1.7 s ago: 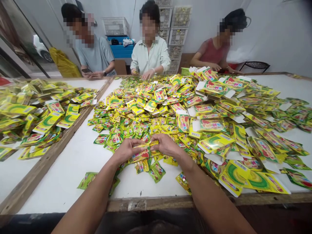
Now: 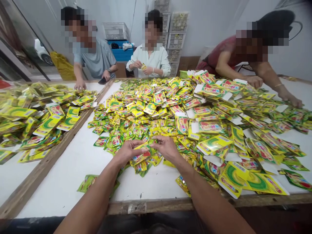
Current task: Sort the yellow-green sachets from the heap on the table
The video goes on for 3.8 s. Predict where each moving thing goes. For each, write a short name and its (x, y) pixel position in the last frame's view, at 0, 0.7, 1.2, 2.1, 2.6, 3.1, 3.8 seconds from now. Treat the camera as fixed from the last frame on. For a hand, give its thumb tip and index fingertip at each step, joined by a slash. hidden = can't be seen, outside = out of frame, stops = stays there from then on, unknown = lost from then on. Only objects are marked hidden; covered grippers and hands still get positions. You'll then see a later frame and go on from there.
yellow printed carton: (141, 155) (140, 152) (139, 153) (140, 152) (147, 150) hidden hidden
yellow printed carton: (182, 125) (182, 125) (182, 125) (182, 125) (182, 125) (159, 124) (127, 135)
left hand: (149, 151)/(149, 145) (144, 144)/(144, 140) (142, 145)/(143, 140) (145, 144)/(145, 140) (149, 147)/(149, 143) (100, 129)/(98, 129) (130, 132)/(128, 130)
right hand: (150, 144)/(151, 142) (150, 140)/(155, 143) (150, 144)/(155, 144) (146, 144)/(146, 141) (158, 131)/(161, 129) (155, 131)/(162, 123) (141, 163)/(138, 161)

